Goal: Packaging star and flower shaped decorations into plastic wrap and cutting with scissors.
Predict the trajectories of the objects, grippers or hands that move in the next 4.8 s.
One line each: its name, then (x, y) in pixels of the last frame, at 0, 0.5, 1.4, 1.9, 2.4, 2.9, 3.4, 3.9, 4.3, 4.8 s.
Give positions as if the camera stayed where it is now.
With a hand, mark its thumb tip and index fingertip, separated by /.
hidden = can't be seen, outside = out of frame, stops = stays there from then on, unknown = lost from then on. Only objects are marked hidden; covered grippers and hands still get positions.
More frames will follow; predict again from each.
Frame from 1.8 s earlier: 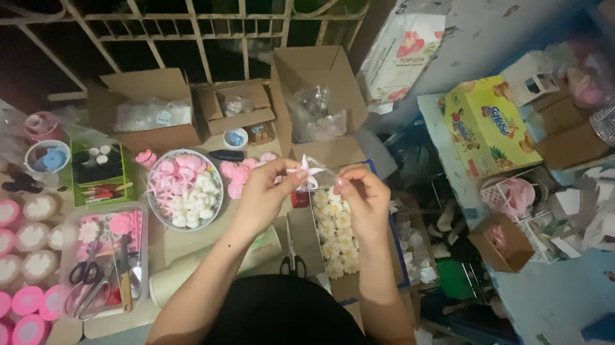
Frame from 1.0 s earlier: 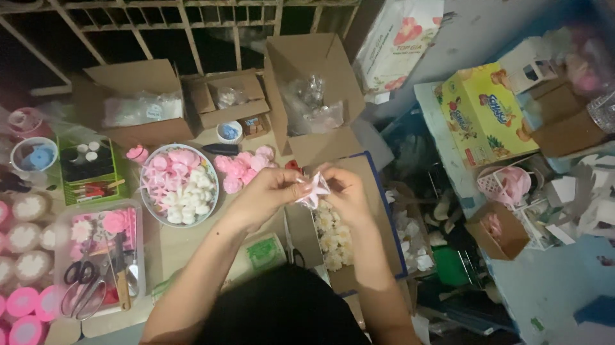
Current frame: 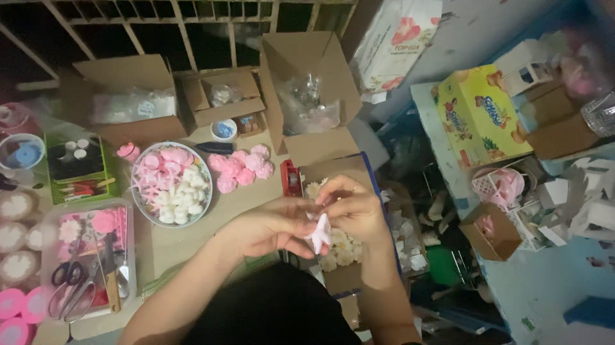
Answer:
pale pink starfish decoration: (320, 232) (308, 178) (288, 169) (290, 173) (298, 183) (303, 186) (307, 186) (303, 206) stops
left hand: (312, 224)/(332, 215) (300, 180)/(303, 172) (282, 171)/(281, 170) (282, 175)/(281, 177) (288, 185)/(291, 182) (299, 191)/(302, 188) (304, 192)/(298, 177) (303, 217)/(302, 206) stops
right hand: (318, 225)/(322, 216) (317, 203)/(317, 188) (315, 197)/(316, 196) (308, 199)/(309, 198) (310, 195)/(312, 193) (315, 183)/(314, 177) (320, 189)/(322, 184) (333, 183)/(332, 176) (323, 210)/(318, 211) (327, 215)/(319, 212)

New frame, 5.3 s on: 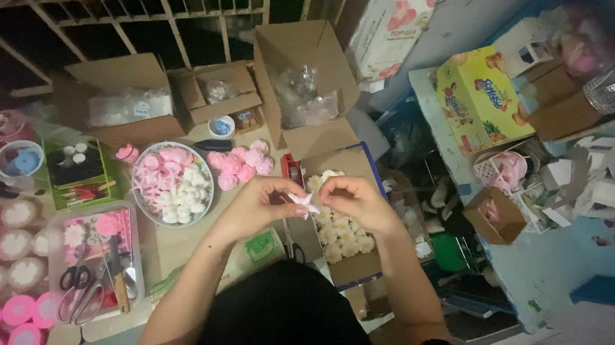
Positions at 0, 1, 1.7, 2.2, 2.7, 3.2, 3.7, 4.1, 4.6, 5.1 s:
pale pink starfish decoration: (304, 202) (306, 199) (304, 190) (301, 181) (305, 185) (312, 193) (315, 192) (312, 200) (314, 211) (267, 240)
left hand: (303, 213)/(307, 203) (303, 205)/(291, 190) (305, 199)/(310, 186) (297, 185)/(297, 177) (300, 187)/(299, 179) (303, 192)/(311, 186) (304, 193)/(310, 184) (305, 199)/(309, 193) (307, 211)/(309, 196) (262, 240)/(266, 238)
right hand: (325, 202)/(324, 202) (314, 193)/(310, 193) (310, 195)/(301, 198) (325, 189)/(318, 184) (322, 190)/(321, 181) (321, 193)/(320, 187) (329, 195)/(329, 191) (320, 199)/(321, 197) (316, 208)/(320, 199) (292, 220)/(296, 213)

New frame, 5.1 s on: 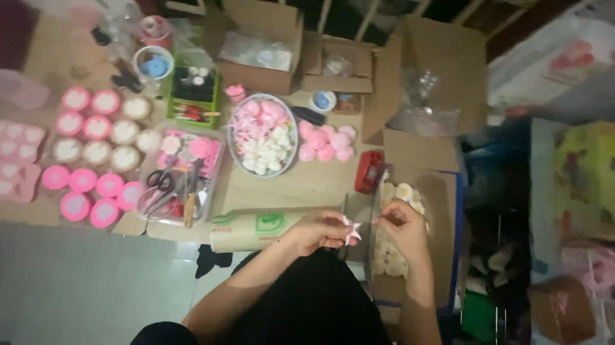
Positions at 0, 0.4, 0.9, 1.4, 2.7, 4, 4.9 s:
pale pink starfish decoration: (351, 230) (270, 157) hidden hidden hidden hidden hidden
plastic wrap roll with green print: (274, 230) (274, 230) (274, 230) (282, 230) (277, 220) stops
left hand: (348, 228)/(350, 227) (279, 159)/(274, 156) (258, 115)/(250, 102) (221, 223)/(220, 226) (231, 188)/(230, 198) (230, 185)/(227, 194) (232, 182)/(229, 189)
right hand: (377, 220)/(384, 216) (338, 227)/(339, 229) (343, 228)/(346, 227) (338, 218)/(338, 218) (270, 198)/(266, 196) (262, 194)/(258, 192) (264, 193)/(268, 193)

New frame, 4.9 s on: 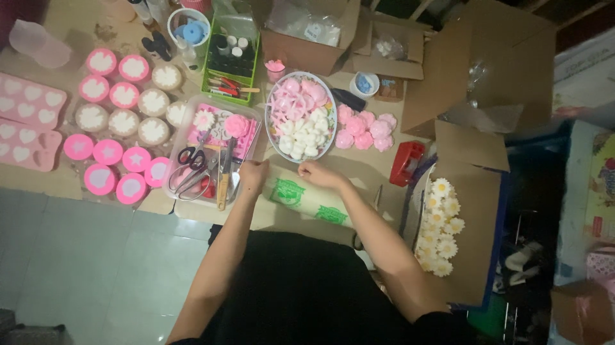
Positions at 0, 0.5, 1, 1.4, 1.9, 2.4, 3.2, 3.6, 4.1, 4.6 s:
plastic wrap roll with green print: (313, 201) (316, 198) (320, 195) (316, 195) (311, 184) stops
left hand: (268, 160)/(263, 167) (307, 177)/(307, 169) (310, 171)/(311, 169) (308, 177)/(306, 177) (308, 185)/(309, 182) (308, 182)/(310, 181) (308, 185)/(310, 182) (308, 184)/(309, 183) stops
right hand: (300, 174)/(303, 174) (310, 171)/(312, 172) (319, 178)/(319, 174) (320, 188)/(319, 185) (283, 128)/(284, 112) (283, 135)/(285, 119) (273, 127)/(281, 121) (304, 90)/(307, 93) (300, 126)/(295, 119) (310, 125)/(306, 112)

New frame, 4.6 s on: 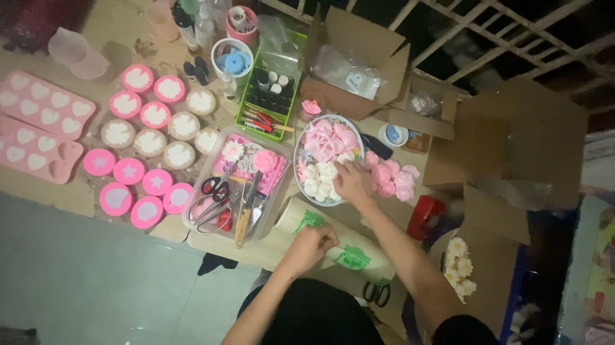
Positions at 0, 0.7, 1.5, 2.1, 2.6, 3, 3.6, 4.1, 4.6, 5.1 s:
plastic wrap roll with green print: (333, 241) (333, 241) (342, 243) (337, 243) (350, 251) stops
black-handled scissors: (379, 286) (379, 286) (379, 286) (379, 286) (379, 286) (379, 286) (379, 286) (379, 286) (381, 290) (388, 344)
pale pink flower decoration: hidden hidden (340, 193) (329, 214) (330, 220) (331, 220) (335, 221) (333, 223) stops
left hand: (335, 243)/(335, 241) (333, 241)/(336, 239) (336, 222)/(340, 220) (335, 208)/(339, 205) (333, 205)/(336, 203) (333, 204)/(333, 204) (338, 213)/(340, 210) (333, 225)/(332, 217) (333, 225)/(333, 223) (331, 225)/(331, 224)
right hand: (337, 176)/(334, 163) (307, 150)/(305, 141) (350, 192)/(347, 184) (337, 220)/(333, 206) (338, 225)/(333, 215) (328, 229)/(340, 207) (330, 228)/(333, 215) (335, 233)/(346, 218) (376, 302)/(385, 299) outside

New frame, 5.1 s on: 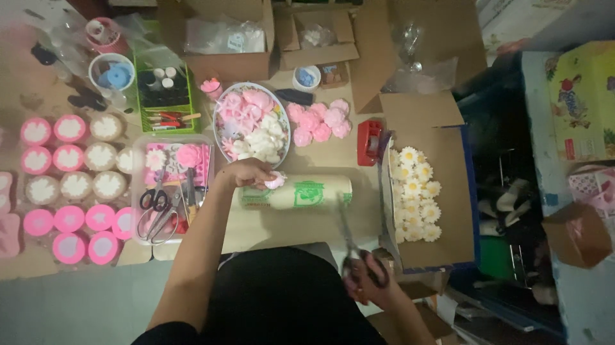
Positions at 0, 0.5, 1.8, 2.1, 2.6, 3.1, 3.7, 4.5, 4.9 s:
black-handled scissors: (355, 255) (295, 218) (281, 210) (345, 226) (354, 205) (344, 245) stops
pale pink flower decoration: (275, 180) (273, 175) (270, 162) (260, 128) (300, 144) (309, 154) (316, 171) (306, 191) (302, 179)
left hand: (274, 178)/(276, 177) (272, 176)/(275, 172) (269, 165)/(273, 158) (255, 127)/(261, 124) (289, 145)/(295, 139) (297, 154)/(307, 150) (302, 172)/(312, 169) (296, 171)/(316, 168) (287, 153)/(310, 158)
right hand: (369, 254)/(351, 267) (308, 219)/(290, 241) (281, 223)/(292, 215) (345, 218)/(341, 233) (352, 213)/(363, 218) (340, 174)/(332, 157) (323, 168)/(327, 162) (318, 187)/(316, 177) (324, 183)/(316, 170)

